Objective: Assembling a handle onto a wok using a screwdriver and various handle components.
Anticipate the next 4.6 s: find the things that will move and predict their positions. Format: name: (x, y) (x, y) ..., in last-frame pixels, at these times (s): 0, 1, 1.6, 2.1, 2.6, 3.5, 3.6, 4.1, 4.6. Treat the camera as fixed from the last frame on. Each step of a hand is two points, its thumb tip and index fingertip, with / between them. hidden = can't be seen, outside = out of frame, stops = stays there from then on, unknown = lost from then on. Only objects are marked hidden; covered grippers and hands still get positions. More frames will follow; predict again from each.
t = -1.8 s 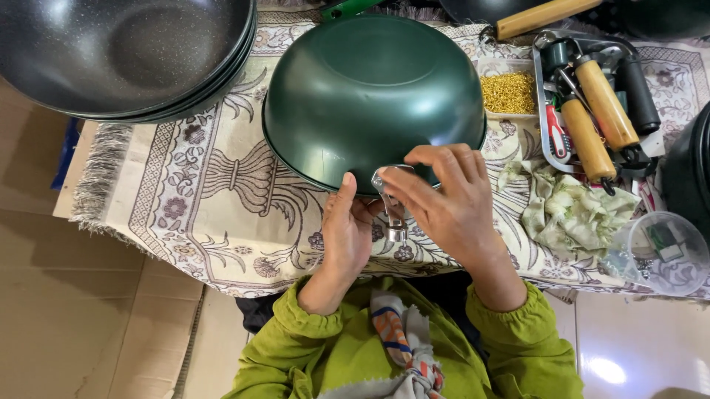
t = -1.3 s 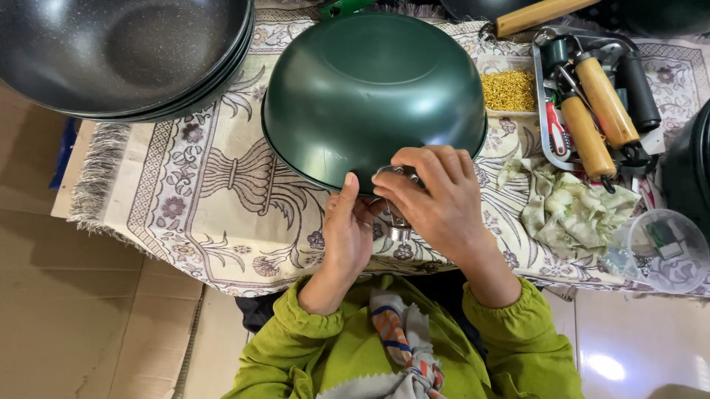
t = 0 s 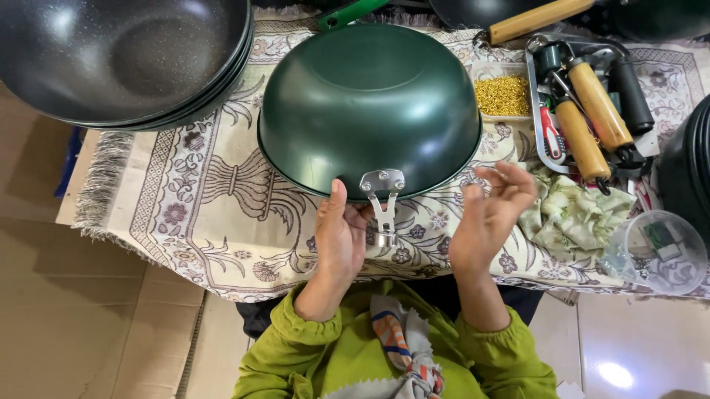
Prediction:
green wok with speckled black interior: (369, 111) (385, 94) (400, 75) (381, 119) (399, 159) (391, 165) (397, 162) (398, 163) (391, 162)
stars-and-stripes screwdriver: (549, 131) (549, 131) (549, 131) (549, 131) (549, 131) (549, 131) (549, 131) (562, 110) (616, 95)
left hand: (334, 183)/(357, 183) (301, 160)/(315, 140) (244, 155)/(234, 136) (296, 199)/(265, 164) (321, 205)/(292, 177) (286, 154)/(295, 132) (281, 157)/(289, 130) (285, 159)/(297, 128) (278, 164)/(298, 185)
right hand: (477, 179)/(511, 169) (473, 115)/(462, 91) (489, 81)/(536, 51) (505, 120)/(536, 70) (503, 137)/(510, 98) (575, 123)/(574, 113) (577, 134)/(568, 132) (579, 132)/(572, 129) (639, 112)/(629, 90)

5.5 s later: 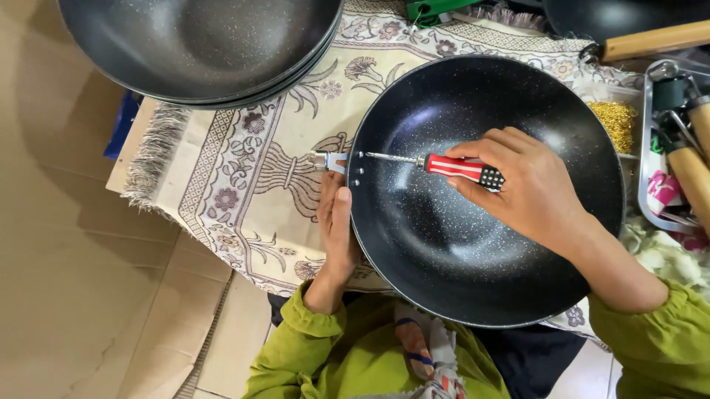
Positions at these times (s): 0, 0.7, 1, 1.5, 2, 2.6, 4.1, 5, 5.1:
stars-and-stripes screwdriver: (449, 166) (444, 169) (446, 168) (443, 172) (445, 168) (445, 170) (445, 182) stops
right hand: (451, 178)/(452, 155) (444, 179)/(449, 158) (446, 183)/(443, 159) (450, 188)/(452, 162) (447, 185)/(446, 165) (449, 185)/(451, 165) (447, 197)/(445, 175) (447, 191)/(450, 171) (451, 201)/(454, 169)

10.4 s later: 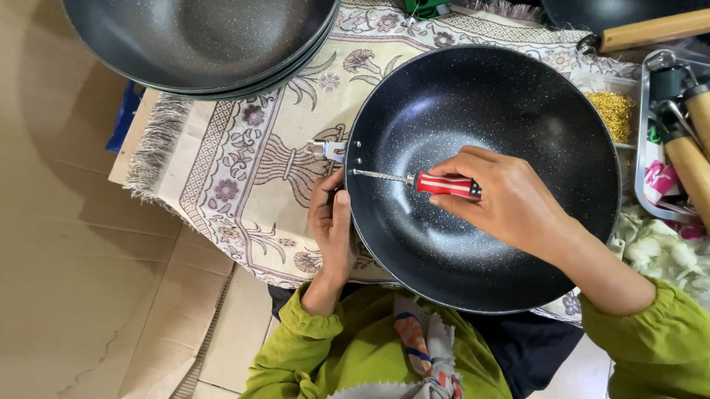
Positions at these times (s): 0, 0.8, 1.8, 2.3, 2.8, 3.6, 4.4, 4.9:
green wok with speckled black interior: (483, 178) (483, 178) (484, 178) (464, 179) (460, 175) (472, 171) (448, 168) (452, 165)
stars-and-stripes screwdriver: (438, 184) (439, 183) (441, 186) (475, 193) (699, 160) (664, 161) stops
left hand: (341, 194)/(344, 169) (341, 193)/(344, 168) (342, 192)/(345, 167) (343, 202)/(320, 172) (385, 267)/(385, 237) (450, 292)/(447, 285) (382, 274)/(380, 227) (446, 279)/(462, 276)
right hand: (434, 199)/(433, 176) (431, 191)/(429, 178) (435, 202)/(434, 180) (467, 204)/(463, 182) (695, 171)/outside (610, 205)/(627, 175) (607, 154)/(633, 129) (586, 169)/(608, 137)

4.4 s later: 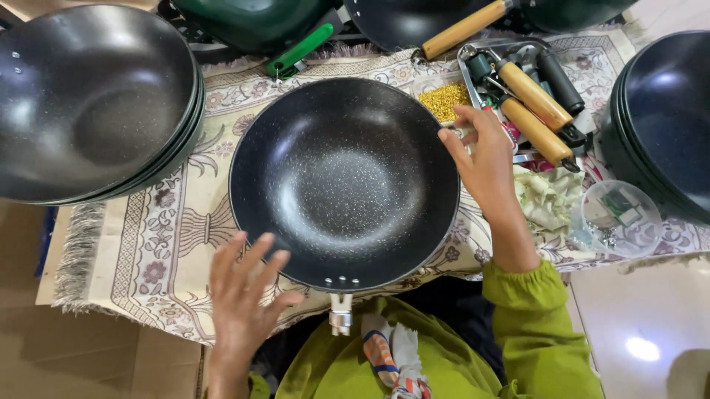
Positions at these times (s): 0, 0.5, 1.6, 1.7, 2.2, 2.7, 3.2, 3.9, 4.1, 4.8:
green wok with speckled black interior: (344, 185) (336, 181) (316, 161) stops
wooden pan handle: (534, 95) (534, 95) (534, 95) (534, 95) (528, 91) (535, 86) (550, 73) (529, 91) (529, 93) (509, 104)
left hand: (303, 294)/(280, 253) (355, 276)/(367, 269) (413, 257)/(422, 249) (407, 261)/(414, 255) (402, 262)/(407, 253) stops
right hand: (443, 132)/(453, 107) (433, 148)/(443, 119) (440, 138)/(432, 114) (456, 136)/(448, 115) (539, 114)/(558, 93) (552, 89)/(560, 82) (563, 84)/(577, 57) (534, 105)/(551, 85) (553, 86)/(546, 93) (556, 99)/(539, 93)

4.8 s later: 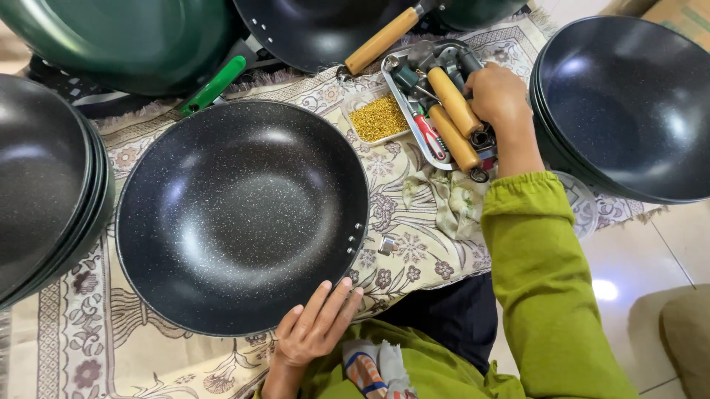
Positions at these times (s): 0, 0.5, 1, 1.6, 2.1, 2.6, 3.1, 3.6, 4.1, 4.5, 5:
metal rod with dark green cap: (470, 64) (468, 65) (500, 78) (371, 299) (333, 325) (334, 324) (331, 326) (365, 327) (398, 333) (429, 307) (473, 264)
left hand: (357, 299)/(361, 290) (357, 300)/(361, 291) (356, 300)/(359, 293) (296, 350)/(261, 303) (258, 331)/(261, 312) (250, 332)/(254, 314) (246, 335)/(249, 320) (303, 347)/(284, 335) (325, 348)/(330, 338) (343, 322)/(364, 307) (376, 250)/(377, 228)
right hand: (481, 97)/(464, 94) (466, 101)/(468, 91) (501, 88)/(495, 82) (385, 312)/(372, 287) (356, 346)/(358, 311) (366, 347)/(369, 309) (366, 350)/(369, 310) (416, 322)/(408, 302) (442, 325)/(432, 302) (479, 293)/(471, 289) (528, 277)/(522, 276)

